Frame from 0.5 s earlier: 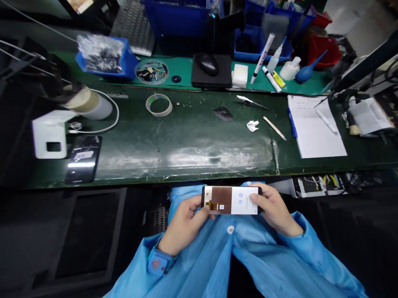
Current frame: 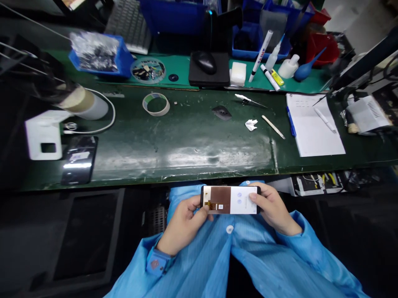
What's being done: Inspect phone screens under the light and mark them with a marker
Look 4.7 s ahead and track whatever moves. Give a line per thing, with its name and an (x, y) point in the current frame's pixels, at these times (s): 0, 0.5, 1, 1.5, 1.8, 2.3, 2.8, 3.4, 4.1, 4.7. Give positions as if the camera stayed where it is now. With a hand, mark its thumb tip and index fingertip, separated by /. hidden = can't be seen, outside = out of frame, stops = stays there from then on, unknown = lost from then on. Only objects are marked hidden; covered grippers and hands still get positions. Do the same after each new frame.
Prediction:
phone screen with copper and white back: (230, 200) (231, 200) (231, 201) (229, 201) (229, 200) (227, 190) (226, 201) (226, 203) stops
left hand: (212, 205)/(211, 217) (210, 205)/(212, 216) (213, 205)/(213, 216) (214, 205)/(210, 217) (213, 202)/(213, 198) (225, 199)/(219, 198) (229, 213)/(226, 204) (229, 213)/(224, 207) stops
right hand: (248, 193)/(242, 192) (248, 193)/(241, 191) (248, 192)/(242, 191) (248, 194)/(242, 193) (247, 193)/(242, 193) (245, 179)/(235, 180) (232, 186)/(229, 188) (231, 187)/(228, 190) stops

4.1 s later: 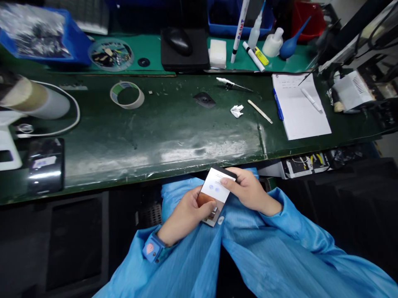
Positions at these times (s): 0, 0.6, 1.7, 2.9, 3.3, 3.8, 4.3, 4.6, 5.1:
phone screen with copper and white back: (215, 195) (215, 196) (215, 197) (211, 199) (219, 203) (201, 192) (198, 199) (198, 201) (194, 177)
left hand: (219, 203)/(215, 199) (218, 203)/(215, 198) (222, 204)/(217, 198) (221, 202)/(217, 195) (222, 214)/(220, 211) (192, 190)/(191, 186) (188, 190)/(187, 194) (191, 191)/(188, 192) (196, 191)/(198, 182)
right hand: (217, 179)/(216, 182) (217, 180)/(217, 182) (217, 181)/(216, 183) (227, 184)/(223, 189) (223, 186)/(216, 178) (226, 181)/(220, 170) (226, 187)/(224, 189) (229, 191)/(220, 189) (217, 198)/(217, 193)

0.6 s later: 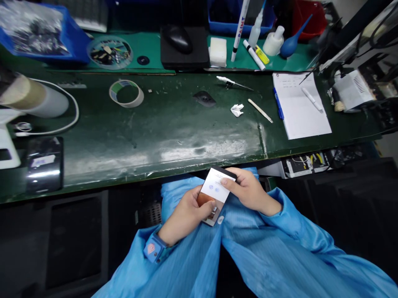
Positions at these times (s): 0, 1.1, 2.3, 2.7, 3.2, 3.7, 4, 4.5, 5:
phone screen with copper and white back: (215, 195) (215, 196) (211, 198) (219, 202) (201, 192) (198, 198) (198, 200) (194, 176) (200, 182)
left hand: (218, 202)/(215, 197) (222, 203)/(217, 197) (221, 201)/(217, 194) (221, 213)/(220, 210) (192, 189)/(190, 185) (188, 190)/(186, 193) (191, 190)/(188, 192) (196, 190)/(198, 181) (211, 195)/(211, 184)
right hand: (217, 179)/(217, 181) (217, 180)/(216, 182) (227, 184)/(223, 188) (223, 185)/(216, 177) (226, 180)/(220, 169) (226, 186)/(223, 189) (228, 191)/(220, 188) (217, 197)/(217, 193) (221, 196)/(220, 197)

